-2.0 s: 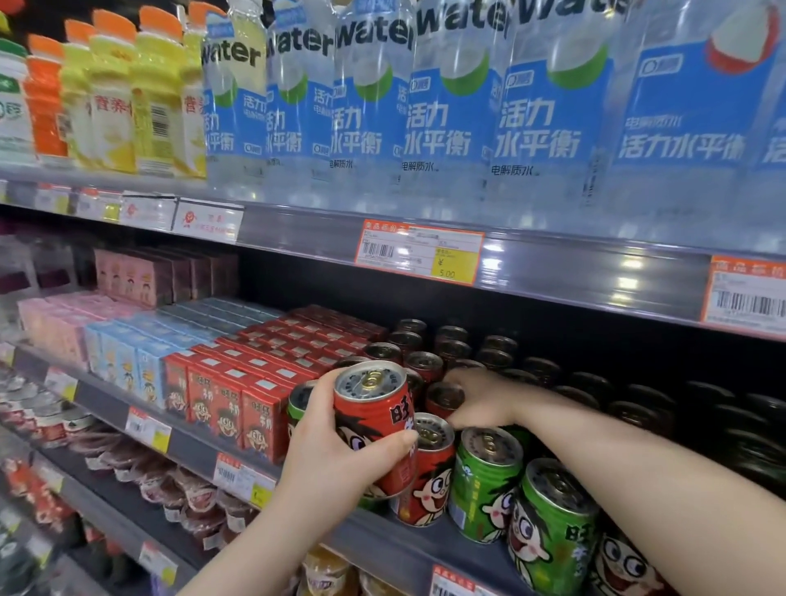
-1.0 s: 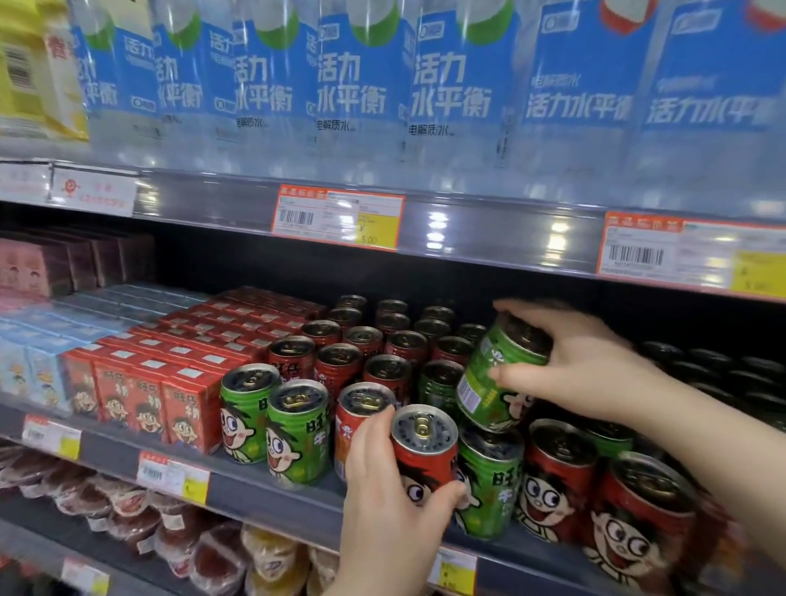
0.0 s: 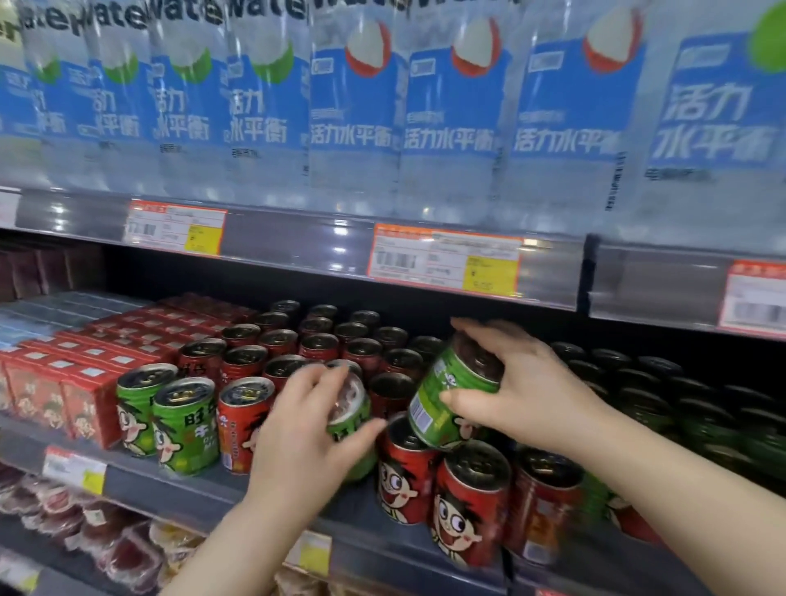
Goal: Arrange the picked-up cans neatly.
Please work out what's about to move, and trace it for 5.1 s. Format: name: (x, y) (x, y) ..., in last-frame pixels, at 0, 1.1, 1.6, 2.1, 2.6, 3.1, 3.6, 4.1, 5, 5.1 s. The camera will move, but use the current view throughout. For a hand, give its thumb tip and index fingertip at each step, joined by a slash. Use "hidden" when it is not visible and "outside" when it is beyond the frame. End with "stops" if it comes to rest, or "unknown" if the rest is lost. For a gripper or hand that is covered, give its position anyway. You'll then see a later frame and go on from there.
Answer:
red cartoon milk can: hidden (727, 468) (729, 470) outside outside (522, 361) (350, 422) (353, 445) stops
red cartoon milk can: hidden (648, 451) (648, 451) (652, 427) (656, 399) (398, 366) (271, 445) (266, 467) (340, 350) (348, 353)
green cartoon milk can: (454, 391) outside outside outside outside hidden hidden hidden hidden hidden
green cartoon milk can: (350, 430) (749, 560) (736, 560) (759, 535) stops
green cartoon milk can: (337, 382) (337, 382) (337, 382) (337, 382) (337, 382) (337, 382) (337, 382) (337, 382) (391, 354) (393, 360)
left hand: (384, 421)/(347, 369) outside/(785, 464) outside/(769, 509) outside/(715, 421) (682, 404)/(623, 321) (431, 373)/(370, 297) (316, 453)/(264, 362) (301, 491)/(274, 380) (359, 355)/(342, 297) (364, 375)/(354, 322)
right hand: (435, 394)/(439, 302) outside/(763, 435) (735, 519)/(671, 425) outside (746, 409)/(764, 374) (497, 388)/(503, 346) (333, 445)/(333, 373) (330, 366)/(341, 341) (371, 352)/(390, 298) (373, 360)/(392, 306)

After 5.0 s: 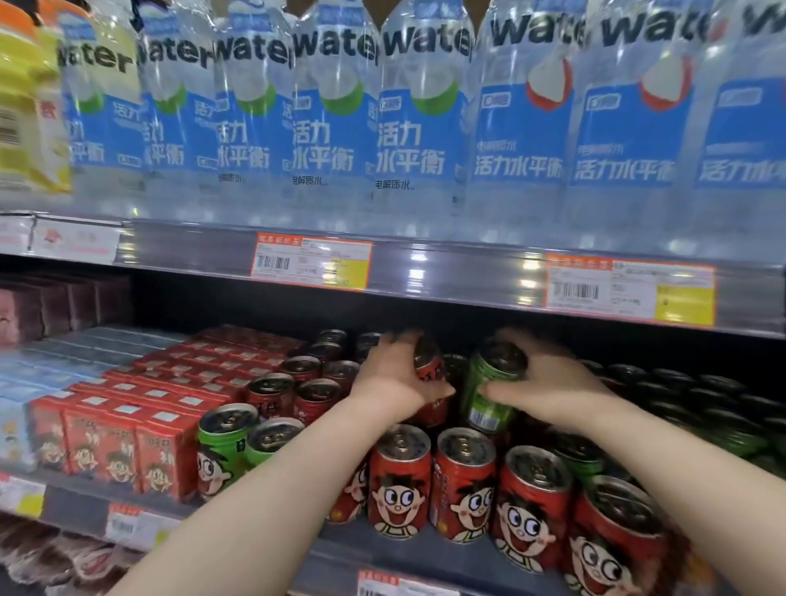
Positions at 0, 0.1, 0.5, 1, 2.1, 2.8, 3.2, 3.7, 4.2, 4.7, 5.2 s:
red cartoon milk can: (617, 541) (617, 541) (617, 541) (617, 541) (617, 541) (617, 541) (617, 541) (617, 541) (638, 577) (636, 548) (626, 535)
red cartoon milk can: (425, 381) (430, 384) (428, 395) (362, 407) hidden hidden hidden hidden hidden hidden hidden
red cartoon milk can: outside outside outside outside outside outside outside outside outside outside (471, 498)
green cartoon milk can: (494, 385) (496, 390) (485, 386) (407, 390) (439, 412) outside outside outside stops
green cartoon milk can: (273, 444) (273, 444) (273, 444) (283, 476) (335, 468) outside outside outside outside stops
green cartoon milk can: (226, 450) (226, 450) (226, 450) (226, 450) (226, 450) (226, 450) (226, 450) (226, 450) (226, 450) (226, 450) (249, 440)
left hand: (451, 386)/(420, 326) (454, 408)/(430, 351) (439, 402)/(425, 373) (317, 479)/(315, 394) (379, 474)/(351, 371) outside outside outside (784, 535)/(664, 437) (718, 542)/(623, 484) (317, 450)/(266, 417)
right hand: (478, 384)/(483, 326) (480, 392)/(485, 335) (464, 391)/(474, 323) (389, 392)/(397, 317) (416, 415)/(419, 328) outside outside outside outside outside/(754, 398) (398, 502)/(382, 371)

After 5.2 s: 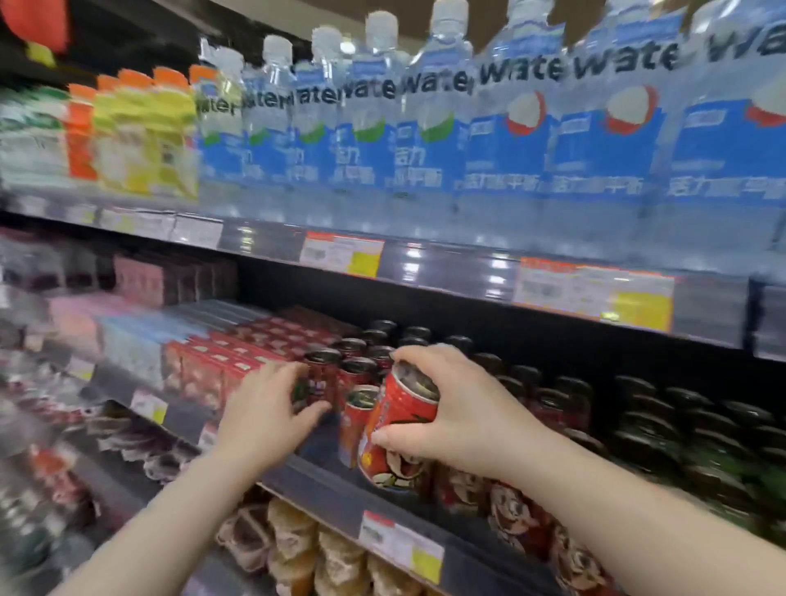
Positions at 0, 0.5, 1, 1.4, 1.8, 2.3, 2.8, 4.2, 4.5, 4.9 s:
red cartoon milk can: (402, 426) (310, 415) stops
green cartoon milk can: (298, 396) (300, 411) (300, 410) (288, 384) (395, 369) outside outside outside stops
green cartoon milk can: (632, 458) (632, 458) (632, 458) (632, 458) (632, 458) (632, 458) (632, 458) (635, 431) (686, 416) outside
left hand: (336, 403)/(306, 374) (290, 408)/(295, 342) (281, 400)/(285, 344) (270, 395)/(268, 319) (384, 382)/(389, 332) outside outside (610, 451)/(577, 398) (685, 440)/(646, 400) outside
right hand: (368, 434)/(380, 342) (281, 418)/(308, 368) (276, 423)/(295, 348) (249, 382)/(284, 326) (352, 359)/(392, 297) outside outside (620, 415)/(626, 377) (710, 390)/(693, 399) outside

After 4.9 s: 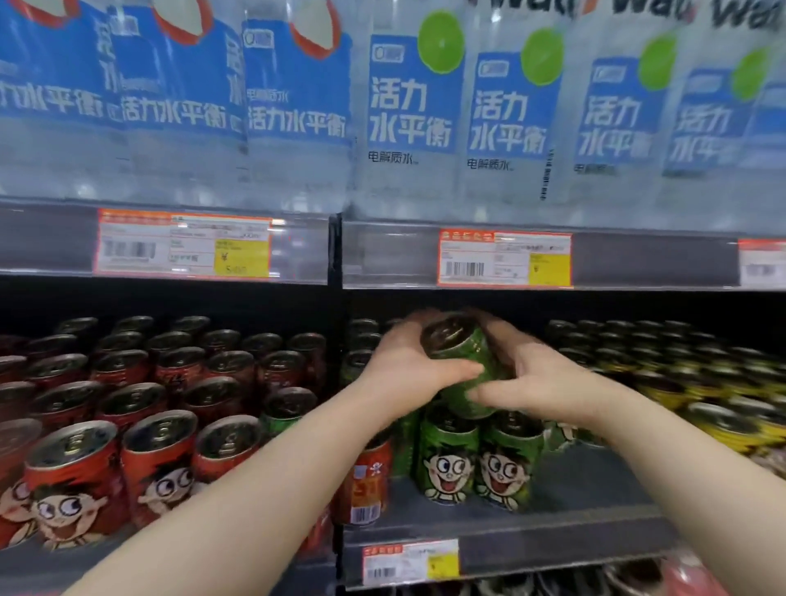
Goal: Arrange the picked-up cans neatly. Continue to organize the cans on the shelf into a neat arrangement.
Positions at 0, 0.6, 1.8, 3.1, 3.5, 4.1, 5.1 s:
red cartoon milk can: (74, 482) (74, 482) (74, 482) (74, 482) (74, 482) (74, 482) (28, 493)
red cartoon milk can: (12, 482) (12, 482) (12, 482) (12, 482) (12, 482) outside outside
green cartoon milk can: (463, 364) (585, 453) hidden hidden hidden hidden hidden
green cartoon milk can: (290, 410) (290, 410) (345, 388) hidden hidden hidden hidden
left hand: (485, 365)/(451, 319) (496, 430)/(480, 397) (162, 402)/(171, 385) outside outside outside outside
right hand: (455, 398)/(448, 315) (568, 460)/(590, 400) (329, 404)/(333, 386) (47, 402)/(59, 375) (64, 405)/(76, 382) outside (0, 514)/(32, 426)

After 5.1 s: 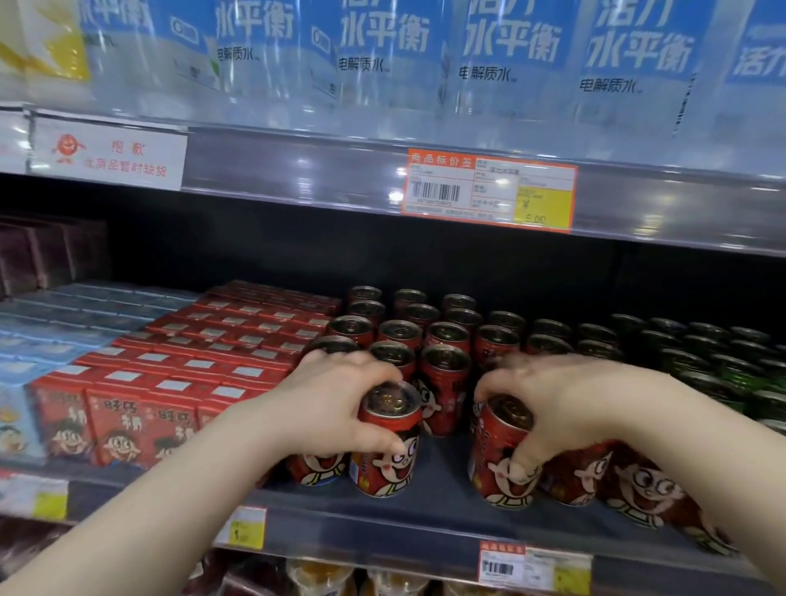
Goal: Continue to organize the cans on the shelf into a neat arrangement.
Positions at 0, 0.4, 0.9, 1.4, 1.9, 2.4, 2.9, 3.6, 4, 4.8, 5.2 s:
red cartoon milk can: (506, 451) (450, 450) (454, 452) (454, 449) (461, 434) stops
red cartoon milk can: (575, 467) (575, 467) (569, 448) (524, 467) (526, 469) (526, 469) (531, 468) (558, 484) stops
red cartoon milk can: (643, 485) (643, 485) (643, 485) (643, 485) (643, 485) (643, 485) (605, 470) (601, 474) stops
red cartoon milk can: (710, 519) (710, 519) (710, 519) (710, 519) (710, 519) (710, 519) (710, 519) (647, 429) (638, 395) stops
red cartoon milk can: outside outside outside outside outside outside outside outside outside (722, 477) (693, 482)
left hand: (412, 442)/(417, 365) (409, 441)/(419, 364) (489, 461)/(487, 372) (484, 462)/(483, 373) (513, 399)/(476, 353) (515, 393)/(485, 359) (568, 443)/(541, 373) (657, 492)/(636, 400) (647, 502)/(622, 394) (652, 501)/(620, 396) (651, 502)/(618, 399)
right hand: (501, 468)/(461, 387) (429, 458)/(415, 368) (544, 432)/(541, 373) (514, 467)/(490, 393) (490, 396)/(484, 347) (571, 396)/(565, 349) (612, 472)/(573, 397) (643, 441)/(608, 365) (709, 435)/(675, 375) (707, 511)/(663, 404) (675, 541)/(648, 437)

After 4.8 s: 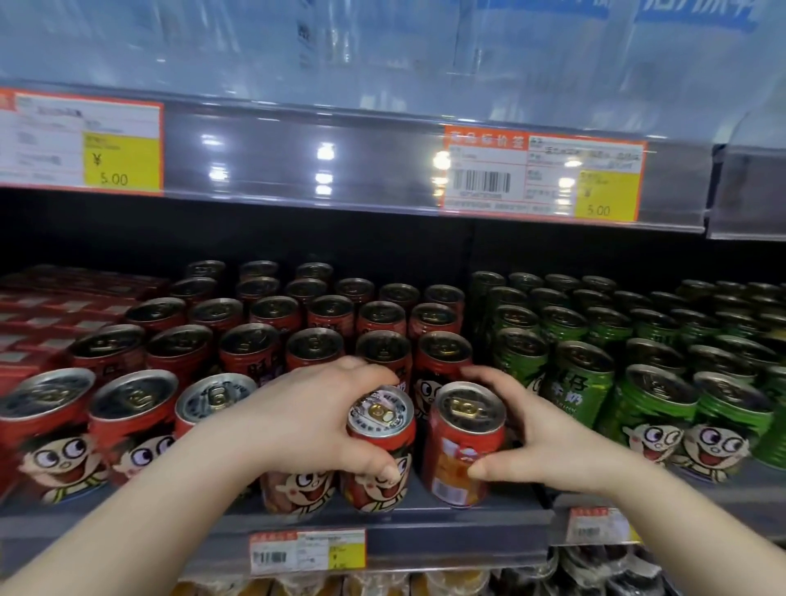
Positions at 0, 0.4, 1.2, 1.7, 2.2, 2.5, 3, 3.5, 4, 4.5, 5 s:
red cartoon milk can: (214, 412) (214, 412) (219, 439) (222, 439) (204, 457) (206, 466) (214, 443) (214, 469) (214, 469) (214, 469) hidden
red cartoon milk can: (135, 426) (135, 426) (135, 426) (135, 426) (124, 438) (119, 437) (107, 434) (107, 434) (107, 434) (107, 434) hidden
red cartoon milk can: (297, 477) (297, 477) (297, 477) (271, 451) (182, 477) (182, 477) (182, 477) (252, 450) (283, 457) (285, 487) hidden
red cartoon milk can: (378, 449) (379, 448) (359, 455) (357, 440) (355, 427) (355, 427) (355, 427) (350, 452) (365, 454) (367, 452) (389, 481)
red cartoon milk can: (463, 444) (454, 447) (393, 448) (393, 448) (393, 448) (393, 448) (393, 448) (393, 448) (393, 448) (438, 456) (460, 470)
red cartoon milk can: (52, 434) (52, 434) (52, 434) (52, 434) (52, 434) (50, 453) (47, 458) (47, 430) (47, 430) (47, 430) hidden
green cartoon milk can: (721, 426) (721, 426) (721, 426) (721, 426) (721, 426) (721, 426) (721, 426) (721, 426) (721, 426) (721, 426) (734, 439)
left hand: (403, 474)/(412, 364) (403, 475)/(411, 368) (213, 452)/(200, 354) (203, 459)/(239, 353) (109, 460)/(162, 357) (98, 449)/(156, 355) (100, 462)/(168, 360) (285, 466)/(312, 355) (307, 474)/(349, 363) (389, 468)/(406, 363) (560, 410)/(543, 331)
right hand: (459, 476)/(449, 369) (437, 505)/(442, 402) (342, 439)/(348, 381) (239, 473)/(264, 355) (118, 458)/(133, 353) (94, 448)/(137, 354) (178, 460)/(191, 358) (358, 466)/(341, 364) (376, 470)/(372, 358) (423, 467)/(421, 366) (645, 388)/(634, 356)

